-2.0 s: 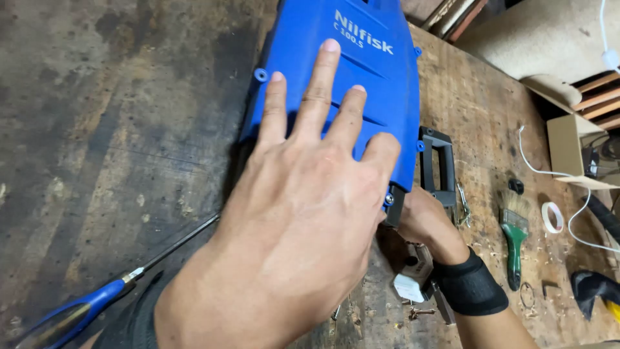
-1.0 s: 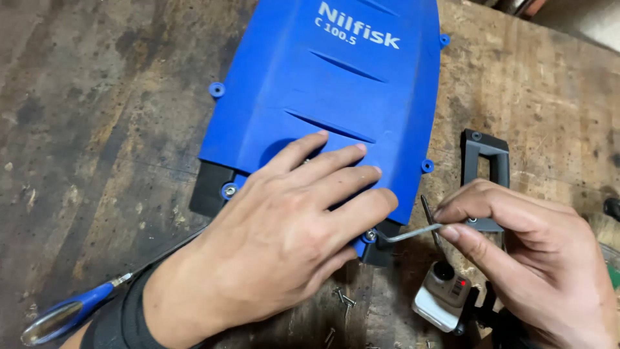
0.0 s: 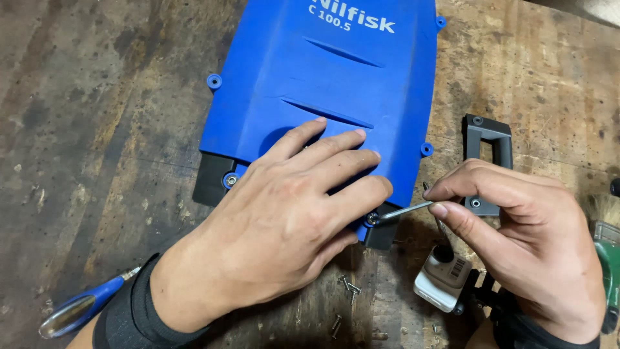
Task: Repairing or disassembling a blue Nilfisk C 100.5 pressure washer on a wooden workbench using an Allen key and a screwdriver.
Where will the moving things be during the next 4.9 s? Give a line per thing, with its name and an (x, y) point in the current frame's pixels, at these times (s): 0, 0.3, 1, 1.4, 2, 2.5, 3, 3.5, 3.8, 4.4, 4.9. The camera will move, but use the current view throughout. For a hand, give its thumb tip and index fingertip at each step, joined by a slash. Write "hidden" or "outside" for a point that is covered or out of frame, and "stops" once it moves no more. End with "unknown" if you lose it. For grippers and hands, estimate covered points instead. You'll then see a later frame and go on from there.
silver Allen key: (408, 209) (413, 211) (396, 243) (407, 224) (403, 227) (399, 216) (398, 221) (395, 216) (383, 233) (397, 212) (408, 199)
left hand: (356, 236)/(385, 189) (358, 229)/(390, 207) (348, 218)/(363, 214) (348, 221)/(365, 212) (349, 219)/(362, 213) (355, 221)/(365, 213) (348, 224)/(363, 215) (352, 226)/(368, 216) (353, 227)/(367, 215) (374, 228)/(384, 213) (381, 226)/(386, 215)
right hand: (439, 211)/(437, 201) (438, 219)/(436, 207) (422, 259)/(426, 244) (439, 237)/(437, 224) (431, 233)/(433, 222) (431, 218)/(425, 203) (435, 237)/(423, 205) (434, 221)/(415, 190) (432, 239)/(403, 211) (429, 207)/(418, 180) (427, 186)/(430, 165)

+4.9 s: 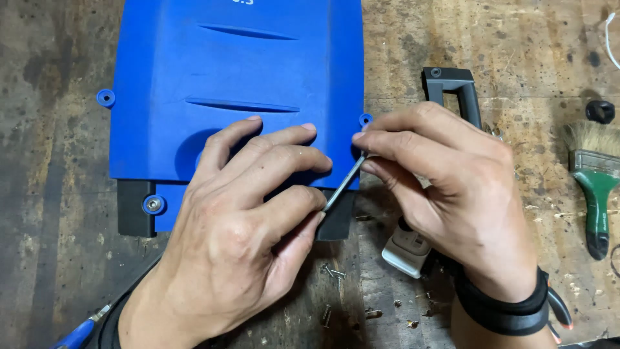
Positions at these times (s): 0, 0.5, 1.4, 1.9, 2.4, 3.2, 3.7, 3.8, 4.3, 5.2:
silver Allen key: (346, 182) (355, 219) (306, 227) (263, 219) (288, 184) (320, 190) (349, 203) (356, 208) (351, 235) (355, 260)
left hand: (317, 218)/(318, 205) (314, 225)/(315, 214) (302, 256)/(293, 205) (270, 233)/(260, 154) (288, 192)/(258, 171) (320, 233)/(304, 153) (302, 232)/(300, 171) (302, 232)/(300, 174) (297, 246)/(299, 174) (295, 245)/(298, 180)
right hand: (365, 163)/(361, 140) (415, 245)/(395, 207) (276, 273)/(307, 165) (289, 223)/(299, 168) (276, 252)/(280, 156) (306, 271)/(314, 141) (396, 199)/(372, 171) (409, 209)/(384, 184) (395, 290)/(371, 260) (376, 284)/(344, 227)

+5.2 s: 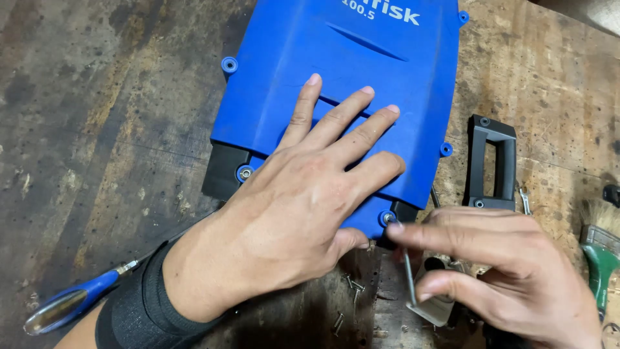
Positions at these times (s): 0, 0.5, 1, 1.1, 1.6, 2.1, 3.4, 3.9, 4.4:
blue Nilfisk pressure washer: (344, 81) (344, 81) (344, 81) (344, 81) (344, 81) (344, 81) (344, 81) (344, 81) (334, 69)
silver Allen key: (407, 267) (379, 252) (374, 255) (372, 252) (363, 245) (360, 237) (367, 205) (349, 198) hidden
left hand: (360, 239)/(393, 178) (381, 317)/(407, 147) (359, 299)/(407, 143) (348, 293)/(400, 146) (323, 276)/(329, 96) (316, 255)/(334, 104) (337, 198)/(329, 114) (315, 199)/(324, 103) (195, 121)/(147, 55)
right hand: (424, 293)/(400, 233) (366, 282)/(409, 131) (365, 267)/(407, 130) (365, 259)/(407, 131) (364, 252)/(397, 137) (364, 254)/(396, 141) (366, 242)/(396, 143) (365, 248)/(390, 149) (358, 209)/(355, 195)

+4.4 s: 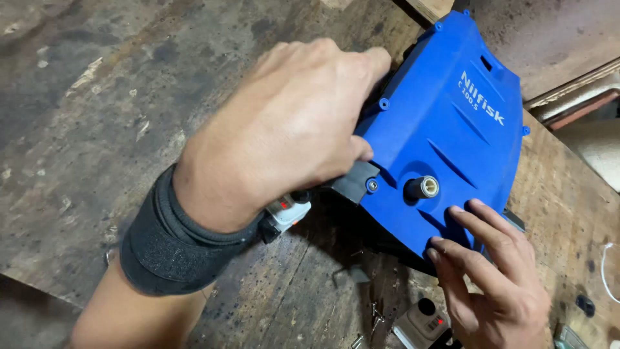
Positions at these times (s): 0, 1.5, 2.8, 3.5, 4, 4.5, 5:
blue Nilfisk pressure washer: (448, 141) (474, 149) (487, 130) stops
silver Allen key: hidden (551, 218) outside outside outside outside (565, 186)
left hand: (360, 144)/(356, 91) (392, 195)/(441, 137) (365, 223)/(383, 208) (365, 263)/(359, 259) (469, 174)/(475, 161) (457, 145)/(458, 135) (448, 154)/(451, 145)
right hand: (431, 251)/(437, 239) (560, 245)/(564, 213) outside outside outside outside (583, 200)/(598, 193)

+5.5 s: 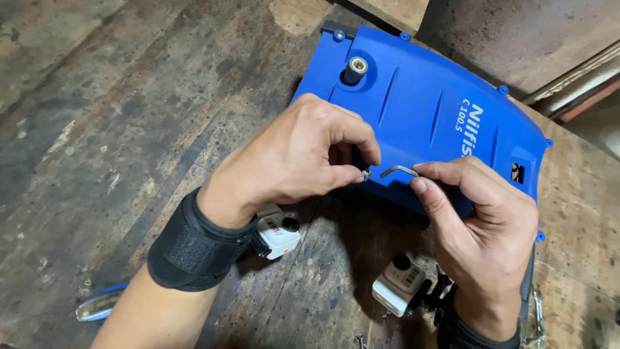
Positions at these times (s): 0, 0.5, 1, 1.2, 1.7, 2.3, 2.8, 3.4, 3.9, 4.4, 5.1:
silver Allen key: (402, 170) (392, 169) (392, 172) (392, 172) (392, 170) (396, 187) (371, 199) (363, 209) (347, 199) (338, 184) (367, 145)
small silver screw: (365, 174) (370, 174) (373, 174) (373, 173) (375, 173) (379, 168) hidden hidden hidden hidden (370, 174)
left hand: (354, 175)/(373, 158) (360, 182)/(372, 160) (361, 180)/(373, 164) (362, 181)/(375, 164) (363, 178)/(376, 162) (368, 173)/(376, 162) (367, 173)/(377, 163) (359, 180)/(363, 159) (324, 226)/(307, 189) (323, 203)/(310, 173) (365, 174)/(366, 131)
right hand: (417, 181)/(424, 172) (404, 180)/(412, 169) (404, 181)/(412, 170) (404, 181)/(412, 170) (403, 179)/(410, 170) (429, 235)/(426, 206) (376, 202)/(393, 176) (372, 190)/(376, 166) (386, 193)/(370, 164) (380, 197)/(364, 166) (383, 193)/(377, 158)

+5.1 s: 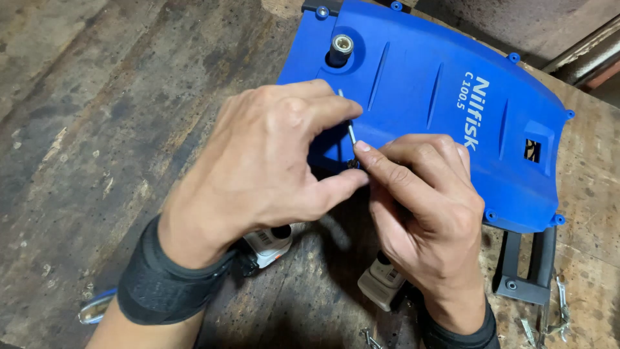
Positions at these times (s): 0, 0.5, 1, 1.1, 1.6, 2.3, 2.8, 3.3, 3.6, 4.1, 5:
silver Allen key: (350, 129) (391, 140) (387, 168) (380, 174) (367, 162) (348, 145) (409, 160) (361, 209) (320, 162) (356, 125) (321, 181)
left hand: (349, 163)/(347, 114) (365, 164)/(383, 135) (360, 166)/(373, 151) (363, 166)/(364, 147) (375, 191)/(364, 178) (344, 138)/(342, 129) (348, 167)/(400, 148) (378, 245)/(366, 191) (300, 181)/(293, 130) (364, 126)/(358, 111) (318, 197)/(341, 125)
right hand: (372, 182)/(361, 144) (417, 160)/(421, 124) (419, 191)/(414, 164) (409, 209)/(406, 183) (360, 240)/(384, 213) (382, 203)/(403, 185) (433, 174)/(443, 160) (439, 169)/(445, 156) (436, 167)/(444, 154) (435, 166)/(443, 155) (440, 163)/(450, 151)

